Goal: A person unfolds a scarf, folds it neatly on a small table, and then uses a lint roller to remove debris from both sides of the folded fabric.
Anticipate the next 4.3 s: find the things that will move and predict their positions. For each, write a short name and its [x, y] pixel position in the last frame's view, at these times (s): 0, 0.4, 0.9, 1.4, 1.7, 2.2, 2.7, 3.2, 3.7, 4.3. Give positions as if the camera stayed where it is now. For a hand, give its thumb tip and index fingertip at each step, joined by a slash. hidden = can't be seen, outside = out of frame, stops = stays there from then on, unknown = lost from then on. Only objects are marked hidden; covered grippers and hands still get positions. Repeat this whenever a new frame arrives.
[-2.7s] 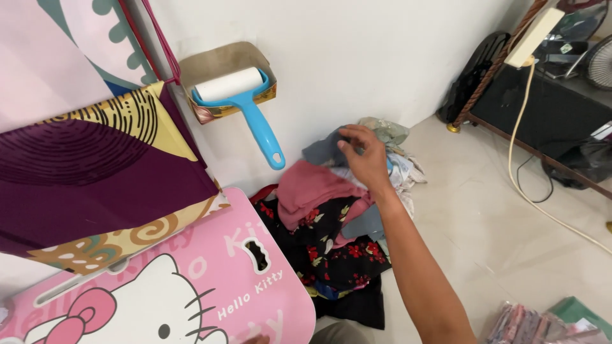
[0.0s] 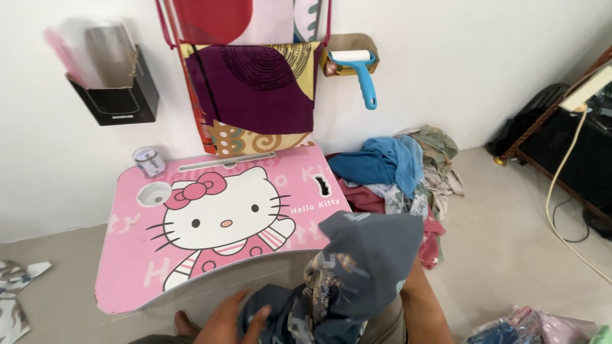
dark grey patterned scarf: [349, 277] [302, 295] [284, 294] [281, 325] [274, 331] [284, 325] [307, 295] [258, 318] [283, 310] [298, 293]
left hand: [278, 311]/[253, 287] [271, 265]/[272, 255] [175, 259]/[193, 253] [280, 280]/[266, 283] [281, 284]/[274, 284] [265, 310]/[231, 315] [192, 299]/[182, 299] [259, 303]/[234, 302] [269, 329]/[270, 293] [209, 285]/[204, 273]
right hand: [324, 313]/[322, 298] [335, 268]/[322, 259] [381, 249]/[362, 235] [299, 280]/[298, 270] [277, 305]/[277, 277] [314, 262]/[319, 261] [456, 208]/[441, 201] [282, 320]/[271, 247] [325, 270]/[327, 260] [423, 245]/[416, 225]

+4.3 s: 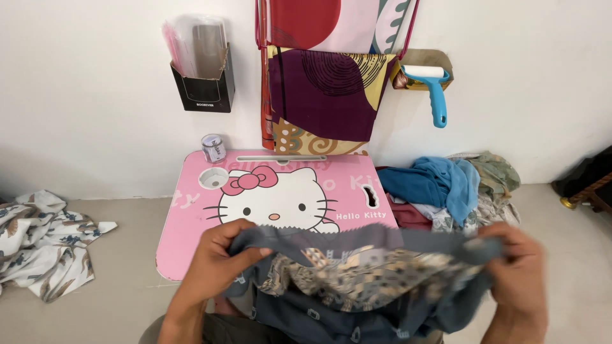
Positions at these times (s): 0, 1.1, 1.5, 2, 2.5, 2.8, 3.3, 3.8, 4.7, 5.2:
dark grey patterned scarf: [349, 282] [314, 270] [327, 296] [319, 287] [306, 283] [296, 292] [297, 295] [293, 300] [313, 302] [319, 301]
left hand: [270, 257]/[268, 245] [92, 216]/[90, 212] [314, 275]/[296, 220] [298, 261]/[294, 220] [238, 249]/[230, 209] [237, 256]/[231, 213] [214, 233]/[214, 224] [211, 209]/[195, 216] [321, 246]/[330, 238] [328, 249]/[339, 246]
right hand: [481, 261]/[476, 239] [486, 222]/[487, 212] [352, 269]/[353, 264] [341, 291]/[354, 283] [377, 276]/[397, 271] [375, 266]/[383, 255] [413, 253]/[409, 247] [392, 272]/[391, 258] [345, 263]/[337, 253] [341, 252]/[342, 244]

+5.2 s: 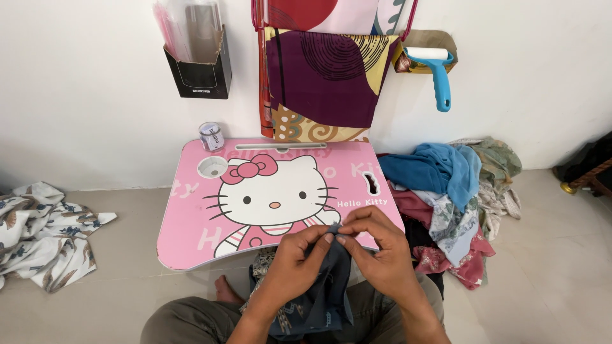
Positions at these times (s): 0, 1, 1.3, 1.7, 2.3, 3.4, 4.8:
dark grey patterned scarf: [320, 291] [348, 274] [353, 265] [349, 250] [345, 261] [305, 263] [275, 263]
left hand: [329, 240]/[340, 236] [264, 265]/[275, 247] [206, 256]/[222, 235] [187, 247]/[197, 228] [194, 244]/[193, 237] [171, 234]/[174, 211] [258, 233]/[264, 218]
right hand: [342, 242]/[342, 234] [489, 203]/[502, 201] [555, 194]/[566, 199] [536, 192]/[544, 192] [562, 198]/[567, 201] [424, 212]/[433, 205] [274, 281]/[292, 257]

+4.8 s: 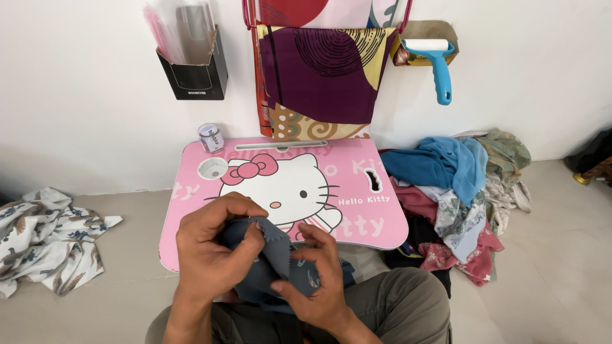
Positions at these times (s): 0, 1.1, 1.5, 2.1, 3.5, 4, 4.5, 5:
dark grey patterned scarf: [273, 266] [200, 274] [211, 272] [237, 263] [236, 239] [216, 249] [287, 296] [288, 293]
left hand: [254, 236]/[259, 220] [46, 208]/[51, 200] [79, 209]/[68, 205] [182, 191]/[168, 178] [198, 124]/[186, 124] [26, 153]/[16, 152] [294, 260]/[284, 224] [292, 253]/[296, 251]
right hand: [273, 283]/[291, 258] [294, 273]/[293, 267] [314, 276]/[313, 272] [297, 234]/[293, 227] [272, 283]/[274, 278] [366, 250]/[367, 243] [330, 249]/[327, 247] [315, 265]/[318, 257]

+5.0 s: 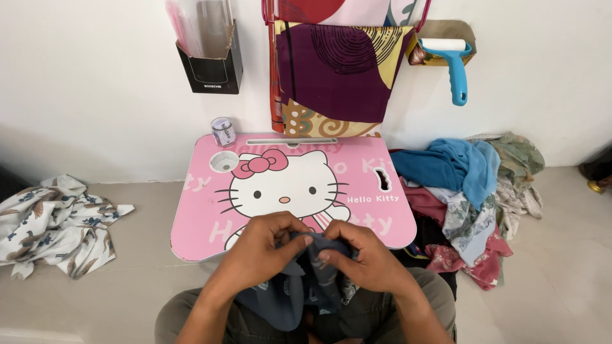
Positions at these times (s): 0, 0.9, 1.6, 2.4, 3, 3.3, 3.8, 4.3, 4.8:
dark grey patterned scarf: [298, 282] [255, 248] [250, 261] [283, 269] [291, 263] [310, 287] [313, 290] [292, 276] [286, 279]
left hand: [304, 244]/[308, 242] [205, 179]/[208, 171] [137, 219]/[126, 207] [168, 195]/[164, 193] [210, 201]/[212, 192] [340, 261]/[337, 226] [325, 254]/[322, 251] [285, 232]/[283, 229] [287, 235]/[285, 232]
right hand: [325, 257]/[329, 249] [346, 257]/[342, 250] [370, 265]/[371, 251] [393, 238]/[394, 225] [377, 232]/[373, 233] [363, 245]/[361, 257] [362, 261]/[356, 248] [371, 253]/[373, 246] [319, 263]/[331, 245]

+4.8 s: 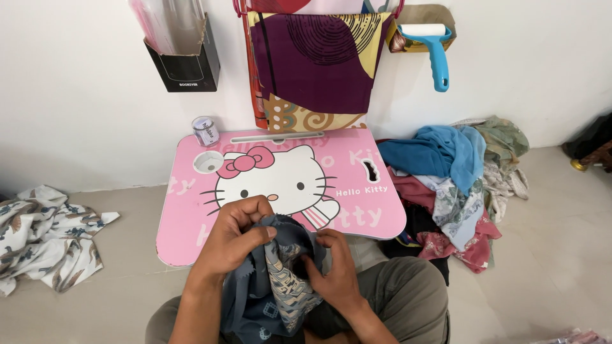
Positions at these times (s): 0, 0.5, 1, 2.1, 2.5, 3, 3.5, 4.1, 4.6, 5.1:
dark grey patterned scarf: [273, 279] [273, 276] [265, 266] [275, 243] [271, 253] [262, 247] [268, 253] [273, 263] [276, 263] [268, 269]
left hand: [270, 235]/[268, 232] [250, 230]/[249, 226] [200, 208]/[202, 207] [232, 179]/[231, 175] [236, 224]/[235, 195] [308, 278]/[294, 243] [280, 254]/[292, 245] [290, 246]/[288, 243] [289, 245]/[294, 238] [259, 242]/[281, 228]
right hand: [307, 259]/[318, 241] [339, 241]/[344, 238] [356, 247]/[356, 245] [355, 200]/[357, 192] [328, 231]/[319, 225] [304, 251]/[305, 242] [299, 257]/[291, 230] [296, 240]/[288, 234] [299, 237]/[296, 234] [295, 259]/[296, 256]

